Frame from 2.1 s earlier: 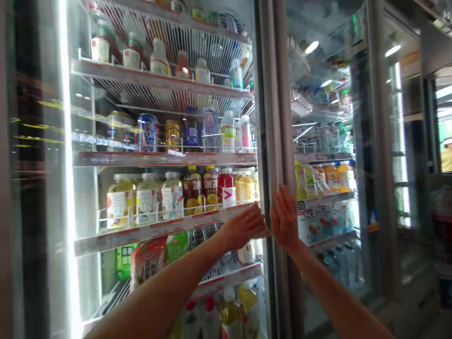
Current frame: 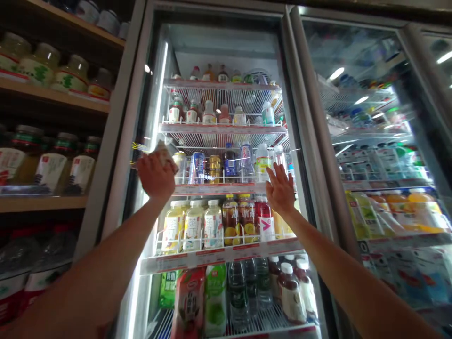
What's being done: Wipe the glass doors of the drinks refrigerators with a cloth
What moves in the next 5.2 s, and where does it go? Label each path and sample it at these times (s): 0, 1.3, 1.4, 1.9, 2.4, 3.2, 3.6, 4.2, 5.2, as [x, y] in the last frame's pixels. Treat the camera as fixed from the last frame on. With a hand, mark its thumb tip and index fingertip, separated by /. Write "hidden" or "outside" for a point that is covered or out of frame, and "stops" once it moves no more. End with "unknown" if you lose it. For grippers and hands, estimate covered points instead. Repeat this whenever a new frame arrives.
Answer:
beige patterned cleaning cloth: [157, 157] [209, 198] [177, 190] [165, 202] [171, 224] [205, 257] [200, 239] [268, 220] [252, 231]
left hand: [175, 164]/[166, 151] [209, 207]/[208, 190] [185, 201]/[179, 186] [181, 213]/[174, 196] [184, 235]/[177, 216] [209, 267]/[209, 247] [195, 261]/[183, 236] [181, 261]/[174, 237] [200, 250]/[194, 231]
right hand: [268, 181]/[266, 168] [243, 196]/[239, 182] [251, 197]/[247, 182] [244, 209]/[240, 193] [246, 223]/[241, 206] [225, 255]/[216, 234] [196, 261]/[189, 240] [250, 235]/[258, 219] [249, 252]/[244, 234]

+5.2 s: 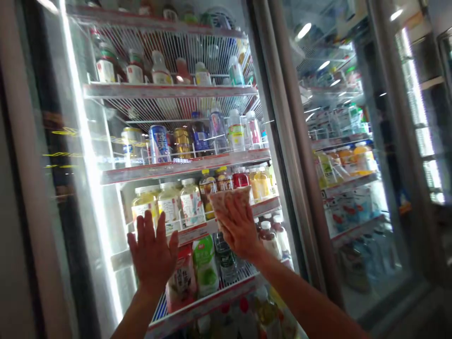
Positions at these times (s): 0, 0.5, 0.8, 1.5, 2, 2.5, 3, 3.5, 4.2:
beige patterned cleaning cloth: [230, 202] [239, 194] [238, 182] [276, 147] [256, 141] [227, 139] [213, 134] [243, 123] [183, 117]
left hand: [177, 232]/[164, 215] [176, 233]/[164, 217] [174, 203]/[159, 184] [170, 197]/[156, 177] [167, 191]/[154, 175] [155, 172]/[137, 154] [154, 172]/[137, 155] [154, 174]/[137, 156] [131, 174]/[115, 156]
right hand: [230, 222]/[222, 207] [240, 211]/[231, 197] [239, 199]/[231, 185] [258, 160]/[258, 148] [244, 155]/[242, 142] [225, 156]/[218, 143] [216, 151]/[210, 132] [231, 135]/[233, 118] [177, 135]/[172, 120]

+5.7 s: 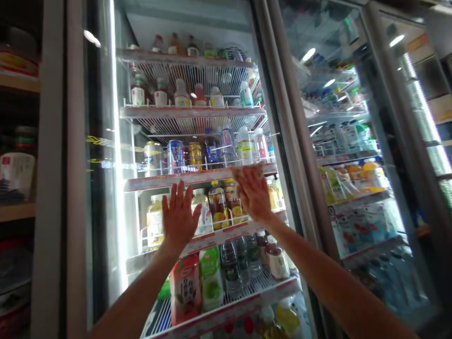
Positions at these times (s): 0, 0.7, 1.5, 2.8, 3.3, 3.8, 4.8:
beige patterned cleaning cloth: [248, 175] [246, 189] [254, 203] [247, 233] [274, 218] [256, 245] [112, 268]
left hand: [200, 204]/[192, 184] [199, 206]/[192, 186] [205, 223]/[199, 204] [208, 260]/[202, 238] [208, 272]/[203, 249] [208, 275]/[203, 251] [138, 268]/[130, 249]
right hand: [241, 192]/[236, 177] [245, 203]/[241, 185] [251, 220]/[249, 202] [247, 250]/[240, 231] [265, 240]/[267, 219] [250, 264]/[252, 241] [248, 236]/[247, 217]

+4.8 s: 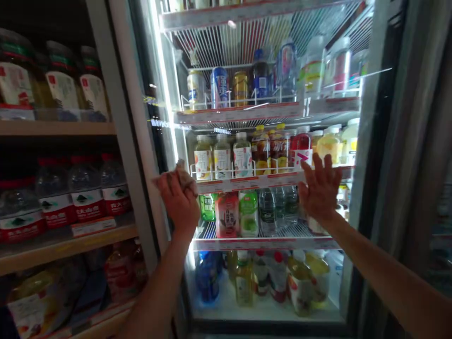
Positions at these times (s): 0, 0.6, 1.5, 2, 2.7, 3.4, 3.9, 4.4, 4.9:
beige patterned cleaning cloth: [175, 181] [205, 170] [210, 194] [247, 207] [198, 204] [251, 200] [219, 181] [198, 172] [240, 180]
left hand: [194, 186]/[187, 169] [225, 179]/[211, 164] [224, 205]/[214, 189] [248, 219]/[254, 204] [219, 212]/[210, 198] [247, 211]/[256, 197] [233, 193]/[232, 175] [221, 183]/[210, 166] [246, 196]/[248, 178]
right hand: [301, 182]/[305, 160] [302, 181]/[306, 160] [303, 186]/[309, 165] [304, 191]/[312, 170] stops

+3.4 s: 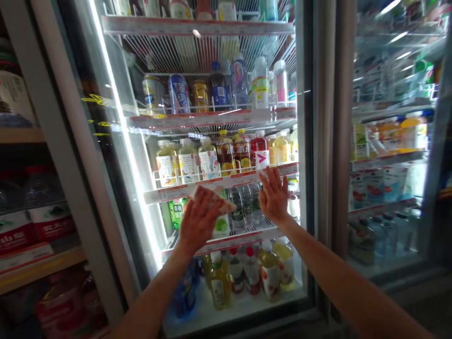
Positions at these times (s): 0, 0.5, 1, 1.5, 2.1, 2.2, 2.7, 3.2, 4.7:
beige patterned cleaning cloth: [213, 202] [179, 187] [154, 179] [201, 183] [183, 196] [140, 205] [166, 205] [214, 199] [183, 194]
left hand: [212, 213]/[217, 198] [196, 197]/[191, 180] [182, 189]/[167, 172] [208, 198]/[207, 181] [195, 210]/[192, 193] [174, 211]/[156, 196] [187, 215]/[174, 201] [210, 210]/[213, 193] [196, 208]/[191, 191]

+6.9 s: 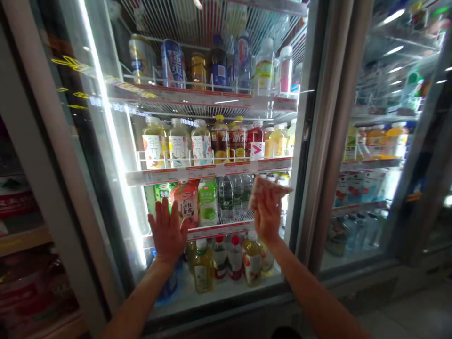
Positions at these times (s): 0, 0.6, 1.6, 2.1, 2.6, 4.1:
beige patterned cleaning cloth: [268, 191] [273, 190] [273, 214] [268, 190] [242, 192] [298, 167]
left hand: [186, 217]/[176, 202] [187, 216]/[175, 202] [189, 218]/[176, 203] [196, 206]/[187, 189] [197, 199]/[187, 180] [198, 198]/[188, 181]
right hand: [253, 209]/[253, 194] [260, 205]/[265, 188] [260, 228]/[265, 214] [260, 206]/[259, 190] [245, 205]/[238, 191] [275, 182]/[283, 164]

